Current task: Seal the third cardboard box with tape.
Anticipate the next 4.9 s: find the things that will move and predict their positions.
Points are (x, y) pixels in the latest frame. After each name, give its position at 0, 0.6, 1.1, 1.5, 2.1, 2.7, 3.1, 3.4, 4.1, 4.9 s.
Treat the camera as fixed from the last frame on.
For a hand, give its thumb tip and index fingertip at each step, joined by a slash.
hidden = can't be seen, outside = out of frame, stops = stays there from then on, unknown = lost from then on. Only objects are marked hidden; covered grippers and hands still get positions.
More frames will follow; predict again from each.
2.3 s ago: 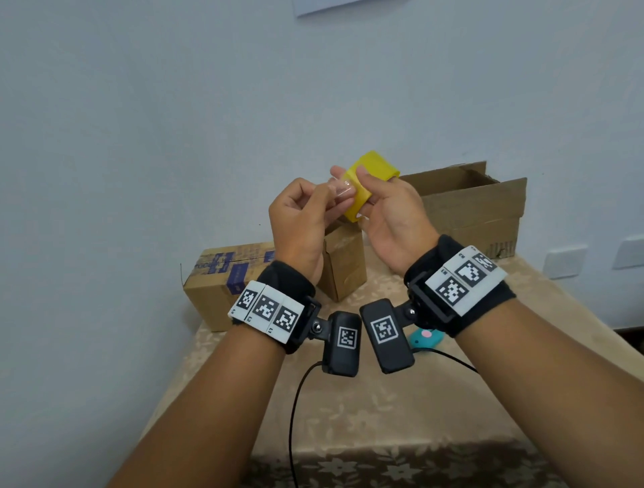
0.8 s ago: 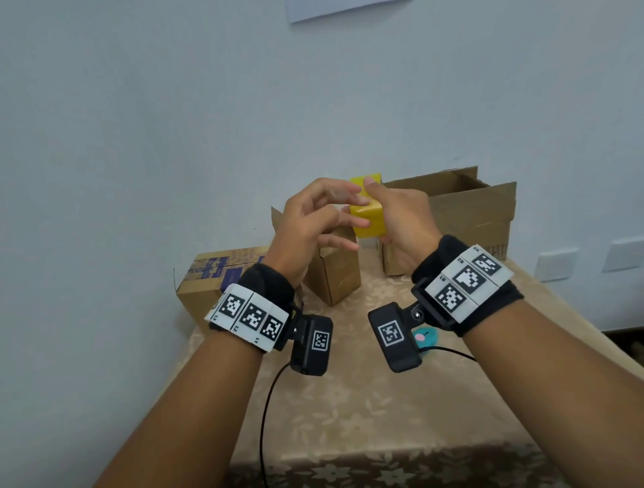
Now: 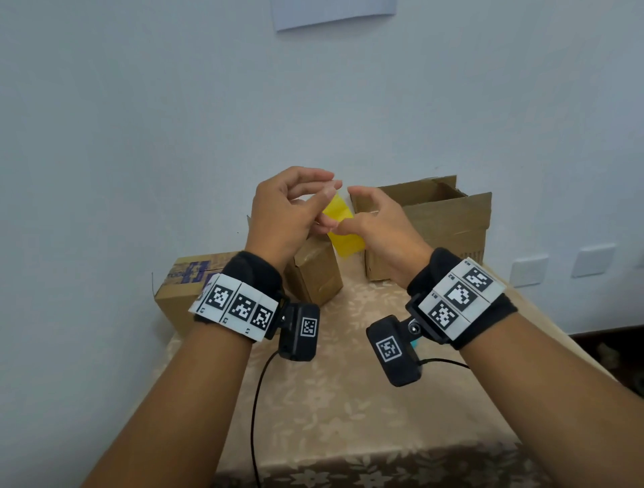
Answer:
yellow tape roll: (343, 225) (346, 260) (356, 270) (344, 274) (355, 281) (364, 281) (368, 271) (380, 259) (383, 255) (366, 247)
small teal cutter: (415, 343) (415, 343) (415, 343) (415, 343) (415, 343) (415, 343) (415, 343) (415, 343) (415, 343) (333, 283)
strip of clear tape: hidden hidden hidden (320, 220) (327, 229) (338, 222) (350, 231) (362, 217) (369, 207) (356, 199)
left hand: (327, 191)/(328, 181) (333, 190)/(333, 193) (324, 177)/(327, 177) (307, 183)/(312, 183) (311, 193)/(316, 194) (312, 190)/(316, 190) (310, 187)/(296, 185) (311, 199)/(311, 222) (408, 351)/(388, 337) (334, 289)/(335, 272)
right hand: (329, 228)/(346, 190) (334, 248)/(327, 230) (337, 232)/(332, 241) (325, 261)/(319, 247) (330, 263)/(325, 254) (341, 261)/(334, 255) (346, 256)/(335, 247) (359, 233)/(351, 222) (364, 226)/(357, 218) (350, 220)/(343, 208)

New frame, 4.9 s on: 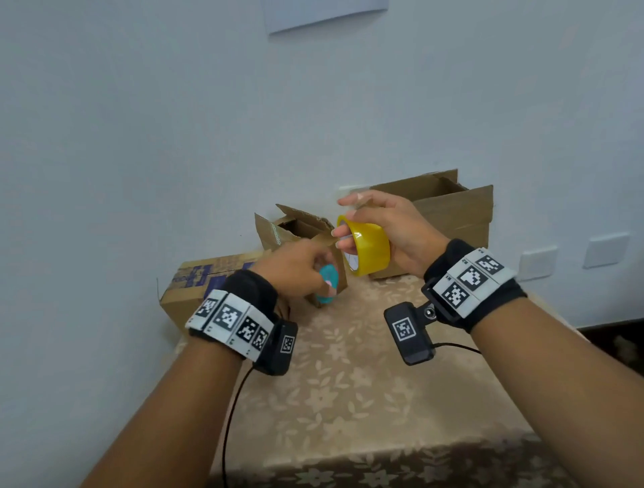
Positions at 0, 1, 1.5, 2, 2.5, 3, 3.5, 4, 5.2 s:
yellow tape roll: (364, 246) (342, 251) (346, 249) (347, 250) (346, 249) (343, 253) (341, 258) (349, 250) (353, 261)
small teal cutter: (328, 283) (306, 227) (299, 216) (305, 224) (301, 230) (304, 246) (303, 242) (292, 249) (349, 311)
strip of clear tape: (352, 198) (333, 211) (340, 210) (341, 210) (337, 212) (330, 216) (319, 218) (337, 207) (334, 217)
left hand: (335, 289)/(335, 272) (302, 217)/(314, 225) (308, 206)/(310, 209) (313, 218)/(304, 216) (307, 221)/(316, 229) (315, 224)/(315, 248) (311, 223)/(315, 246) (295, 237)/(302, 249) (304, 208)/(309, 205)
right hand: (348, 219)/(340, 207) (322, 248)/(321, 217) (327, 245)/(328, 213) (327, 244)/(328, 215) (323, 247)/(324, 214) (320, 254)/(318, 221) (318, 260)/(311, 225) (329, 239)/(324, 215) (337, 229)/(323, 227)

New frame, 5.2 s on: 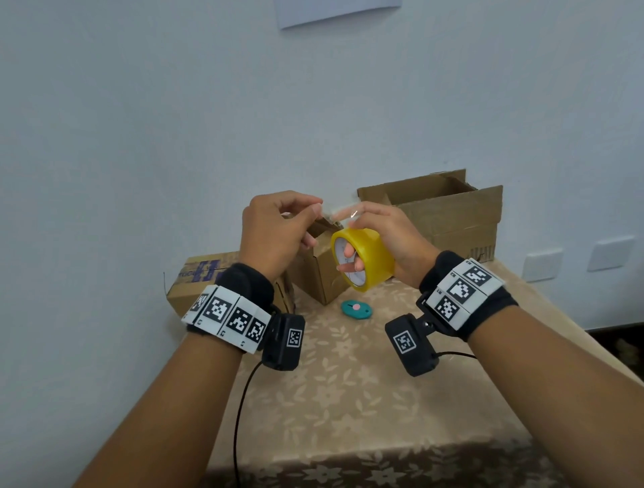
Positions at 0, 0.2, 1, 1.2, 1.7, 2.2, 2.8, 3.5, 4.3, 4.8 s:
yellow tape roll: (362, 259) (362, 259) (363, 259) (362, 261) (357, 260) (361, 263) (371, 252) (361, 261) (365, 264) (371, 269)
strip of clear tape: (344, 214) (342, 214) (335, 219) (333, 220) (336, 218) (330, 220) (345, 207) (337, 223) (331, 218) (338, 223)
left hand: (314, 205)/(320, 201) (321, 211)/(321, 202) (324, 212)/(324, 217) (323, 215)/(321, 221) (313, 208)/(314, 211) (310, 206)/(313, 212) (351, 216)/(335, 196) (331, 213)/(331, 219) (318, 219)/(307, 205) (315, 200)/(323, 197)
right hand: (347, 227)/(333, 225) (345, 222)/(336, 228) (346, 223)/(335, 230) (347, 228)/(334, 235) (343, 228)/(332, 238) (342, 229)/(335, 239) (354, 215)/(346, 226) (339, 229)/(335, 238) (343, 217)/(340, 243) (350, 227)/(348, 250)

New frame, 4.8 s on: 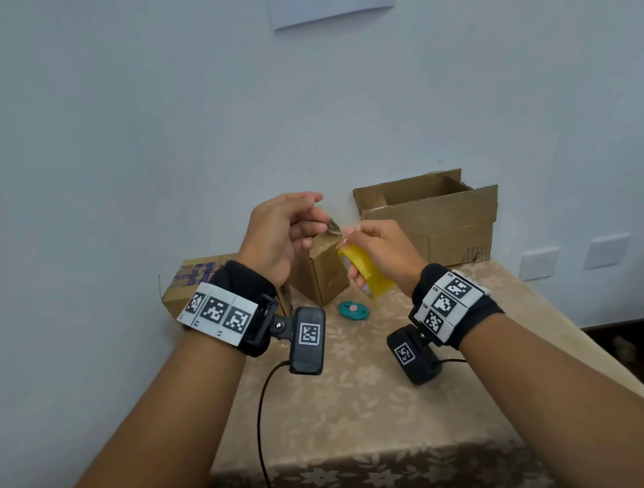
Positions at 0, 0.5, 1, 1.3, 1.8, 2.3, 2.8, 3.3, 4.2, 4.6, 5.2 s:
yellow tape roll: (366, 270) (362, 266) (363, 265) (366, 266) (359, 270) (350, 268) (357, 265) (355, 273) (361, 275) (351, 241) (352, 241)
strip of clear tape: (333, 224) (330, 219) (331, 216) hidden hidden hidden hidden (320, 201) (305, 189) (308, 178) (312, 182)
left hand: (309, 201)/(318, 198) (322, 221)/(314, 188) (316, 209)/(316, 208) (305, 209)/(313, 215) (309, 197)/(315, 192) (328, 210)/(324, 185) (332, 208)/(323, 178) (317, 201)/(306, 171) (289, 180)/(269, 162) (308, 201)/(269, 152) (303, 205)/(259, 145)
right hand: (345, 228)/(344, 251) (340, 212)/(339, 245) (342, 211)/(340, 245) (347, 239)/(344, 246) (340, 245)/(334, 249) (332, 254)/(325, 249) (337, 246)/(332, 243) (329, 257)/(331, 259) (334, 253)/(339, 257) (333, 227)/(331, 213) (336, 230)/(333, 214)

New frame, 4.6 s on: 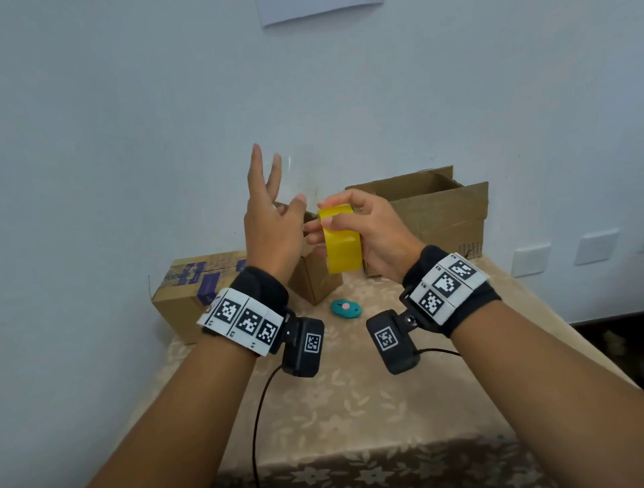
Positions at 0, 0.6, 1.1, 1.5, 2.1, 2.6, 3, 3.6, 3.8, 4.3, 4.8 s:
yellow tape roll: (341, 238) (346, 238) (342, 239) (337, 244) (343, 237) (348, 234) (337, 224) (359, 279) (368, 283) (363, 298) (363, 298)
strip of clear tape: (298, 176) (302, 180) (306, 183) (309, 186) (319, 198) (309, 189) (276, 195) (292, 180) (312, 187) (325, 206) (320, 217)
left hand: (298, 199)/(258, 150) (293, 203)/(248, 143) (331, 212)/(261, 140) (334, 212)/(272, 140) (328, 224)/(271, 147) (329, 218)/(256, 148) (326, 214)/(247, 159) (300, 191)/(256, 146) (303, 194)/(266, 153) (315, 204)/(290, 169) (328, 207)/(278, 170)
right hand: (324, 224)/(321, 211) (327, 228)/(324, 212) (325, 232)/(324, 215) (321, 239)/(320, 221) (321, 238)/(329, 204) (344, 210)/(342, 193) (322, 216)/(337, 181) (344, 239)/(344, 244) (349, 244)/(351, 250) (353, 241)/(366, 254) (326, 185)/(328, 201)

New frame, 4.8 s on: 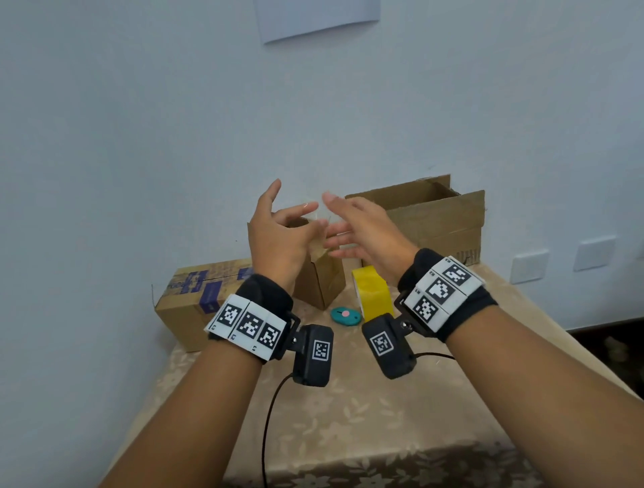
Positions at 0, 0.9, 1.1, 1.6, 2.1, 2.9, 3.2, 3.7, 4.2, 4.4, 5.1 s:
strip of clear tape: (319, 226) (311, 232) (310, 234) (288, 225) (268, 240) (258, 247) (248, 260) (231, 265) (225, 268) (228, 268) (235, 270)
left hand: (327, 217)/(278, 181) (300, 222)/(275, 180) (295, 226)/(272, 180) (287, 210)/(251, 180) (257, 222)/(228, 198) (229, 228)/(202, 203) (222, 238)/(175, 203) (183, 255)/(161, 225) (192, 241)/(180, 233) (205, 250)/(202, 254) (199, 256)/(197, 265)
right hand: (325, 196)/(327, 210) (321, 247)/(319, 226) (316, 252)/(317, 229) (311, 257)/(310, 241) (281, 253)/(279, 258) (276, 248)/(276, 245) (268, 254)/(269, 241) (262, 252)/(257, 241) (251, 243)/(250, 237) (245, 253)/(245, 240) (252, 261)/(243, 247)

